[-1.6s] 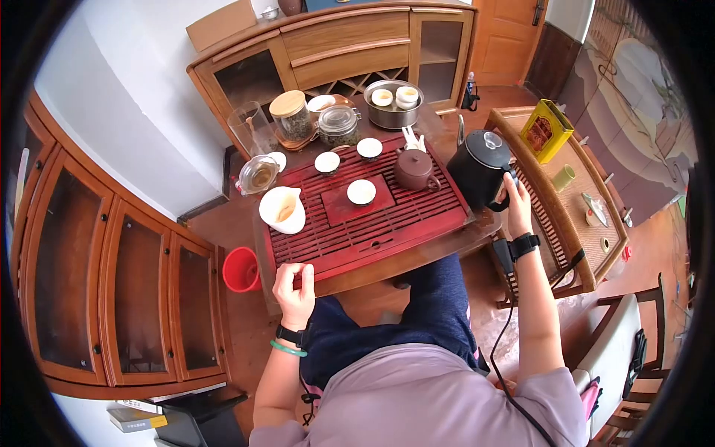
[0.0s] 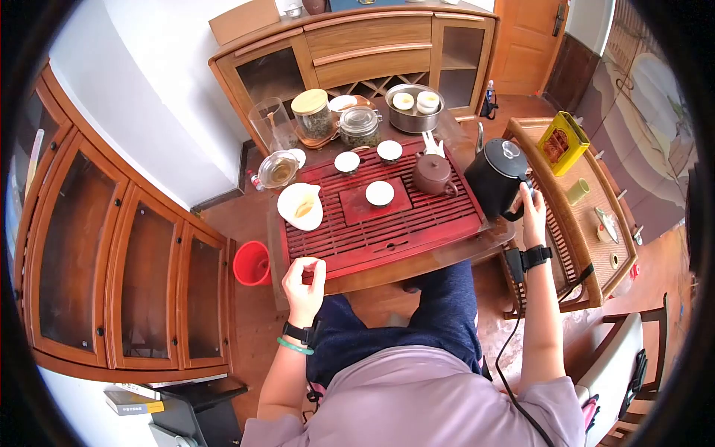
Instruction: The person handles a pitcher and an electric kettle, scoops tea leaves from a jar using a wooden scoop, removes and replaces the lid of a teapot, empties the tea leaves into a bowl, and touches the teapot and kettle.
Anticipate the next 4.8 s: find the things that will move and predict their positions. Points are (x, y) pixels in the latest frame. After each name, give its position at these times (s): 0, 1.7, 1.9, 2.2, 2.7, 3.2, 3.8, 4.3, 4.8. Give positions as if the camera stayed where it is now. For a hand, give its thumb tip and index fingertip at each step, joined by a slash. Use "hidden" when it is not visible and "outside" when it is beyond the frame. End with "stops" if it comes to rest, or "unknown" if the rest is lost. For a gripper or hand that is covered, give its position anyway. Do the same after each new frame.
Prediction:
right hand: (523, 184)/(523, 196) (438, 153)/(444, 151) (437, 158)/(443, 156) (435, 163)/(440, 161) (505, 151)/(514, 140) (508, 156)/(517, 146) (509, 151)/(520, 144) (505, 153)/(515, 146) (504, 151)/(510, 140)

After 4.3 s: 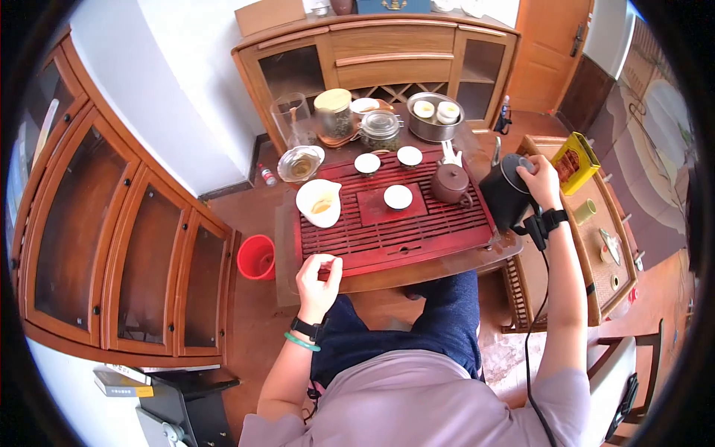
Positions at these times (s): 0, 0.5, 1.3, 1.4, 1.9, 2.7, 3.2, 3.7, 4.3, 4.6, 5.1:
left hand: (338, 260)/(332, 261) (338, 259)/(331, 262) (335, 259)/(331, 262) (336, 259)/(331, 262) (336, 262)/(332, 263) (319, 240)/(285, 211) (338, 217)/(308, 191) (342, 230)/(313, 199) (338, 226)/(311, 200) (333, 244)/(298, 201) (321, 243)/(286, 214)
right hand: (520, 168)/(530, 163) (519, 167)/(525, 156) (520, 168)/(527, 158) (519, 168)/(527, 158) (520, 168)/(527, 159) (477, 192)/(482, 177) (487, 225)/(490, 209) (481, 225)/(481, 211) (478, 223)/(479, 208) (466, 195)/(472, 181) (454, 177)/(459, 172)

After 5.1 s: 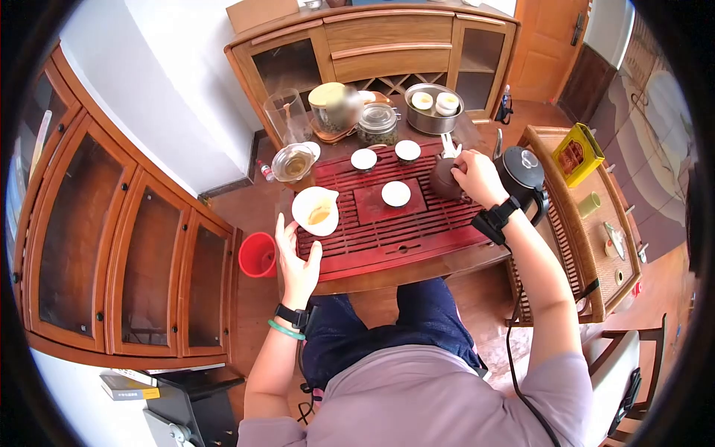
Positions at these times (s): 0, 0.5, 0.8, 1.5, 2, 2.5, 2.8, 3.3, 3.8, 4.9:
wooden tea scoop: (369, 104) (369, 104) (369, 104) (369, 104) (369, 104) (369, 104) (369, 104) (369, 104) (369, 104) (385, 96)
left hand: (317, 243)/(280, 215) (309, 243)/(275, 218) (197, 256)/(179, 193) unknown
right hand: (454, 172)/(460, 167) (456, 149)/(455, 124) (627, 339)/(568, 73) (648, 356)/(612, 107) (674, 318)/(660, 162) unknown

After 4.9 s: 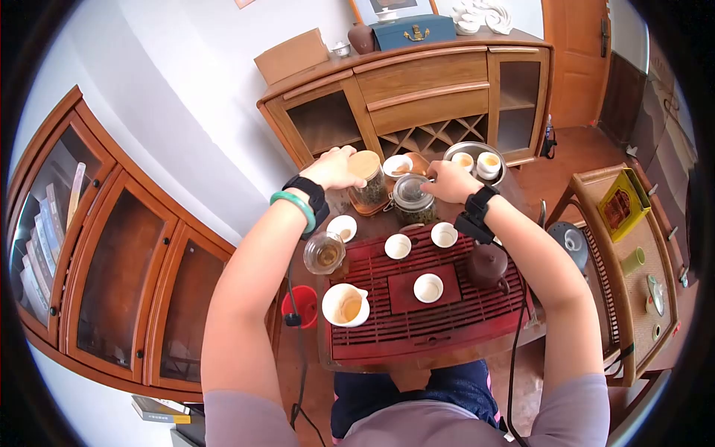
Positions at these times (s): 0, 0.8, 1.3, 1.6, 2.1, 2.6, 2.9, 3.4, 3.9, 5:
round wooden jar lid: (363, 164) (368, 161) (357, 158) (356, 159) (356, 160) (353, 157) (352, 155) (350, 156) (355, 158) (365, 165)
wooden tea scoop: (418, 175) (408, 166) (390, 137) (378, 155) (376, 168) (382, 167) (386, 163) (386, 163) (403, 150) (483, 155)
left hand: (363, 186)/(352, 151) (376, 177)/(360, 150) (371, 161)/(347, 141) (370, 160)/(343, 142) (369, 161)/(342, 143) (366, 152)/(336, 140) (363, 150)/(334, 139) (362, 151)/(333, 140) (369, 157)/(339, 139) (383, 168)/(355, 138)
right hand: (423, 188)/(432, 177) (421, 165)/(421, 163) (409, 138)/(406, 135) (390, 159)/(384, 155) (384, 166)/(381, 167) (400, 163)/(395, 165) (404, 159)/(402, 163) (407, 159)/(404, 162) (430, 149)/(426, 151) (521, 168)/(509, 164)

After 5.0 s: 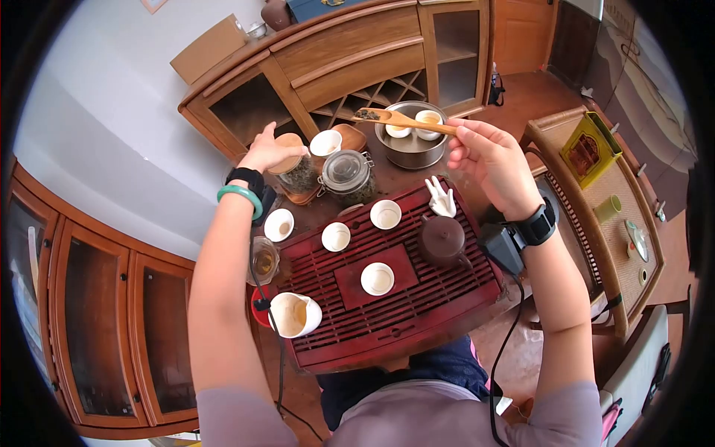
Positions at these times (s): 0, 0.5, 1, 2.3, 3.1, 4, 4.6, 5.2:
brown clay teapot lid: (444, 236) (444, 236) (448, 232) (382, 266) (434, 238) (450, 231) (450, 236) (439, 239)
wooden tea scoop: (408, 122) (480, 164) (516, 224) (480, 255) (519, 246) (534, 256) (532, 258) (519, 258)
left hand: (305, 152)/(272, 125) (421, 228)/(418, 207) (444, 240)/(442, 232) (370, 280)/(367, 268) (425, 251)/(421, 237) (447, 238)/(442, 230) (446, 243)/(441, 231) (298, 251)/(281, 227)
right hand: (465, 129)/(447, 125) (543, 187)/(525, 176) (561, 249)/(549, 234) (521, 268)/(511, 255) (567, 274)/(556, 257) (581, 285)/(571, 270) (580, 288)/(570, 273) (570, 287)/(559, 271)

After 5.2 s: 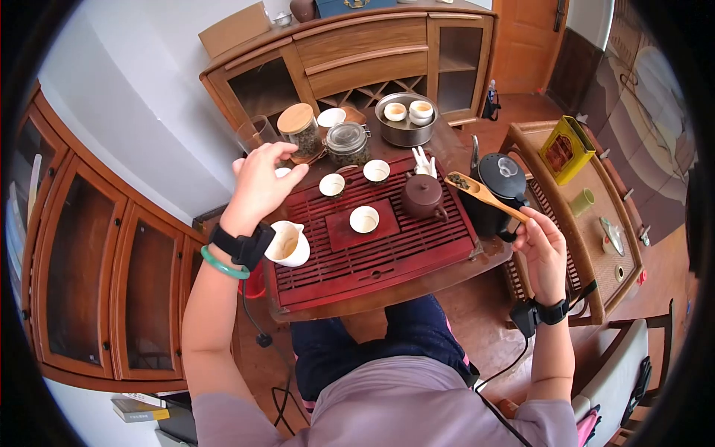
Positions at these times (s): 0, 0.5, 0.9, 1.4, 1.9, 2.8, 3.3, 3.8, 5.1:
wooden tea scoop: (486, 196) (465, 196) (438, 178) (369, 107) (348, 96) (317, 106) (342, 112) (334, 118) hidden
left hand: (305, 170)/(294, 151) (265, 204)/(252, 185) (256, 192)/(243, 173) (290, 134)/(276, 101) (304, 131)/(292, 99) (303, 117)/(288, 96) (308, 128)/(296, 102) (308, 129)/(297, 102) (295, 260)/(292, 247)
right hand: (533, 221)/(523, 209) (514, 219)/(502, 207) (490, 197)/(478, 186) (418, 108)/(407, 106) (382, 90)/(375, 93) (335, 100)/(333, 99) (354, 105)/(354, 106) (343, 119)/(347, 120) (530, 202)/(539, 193)

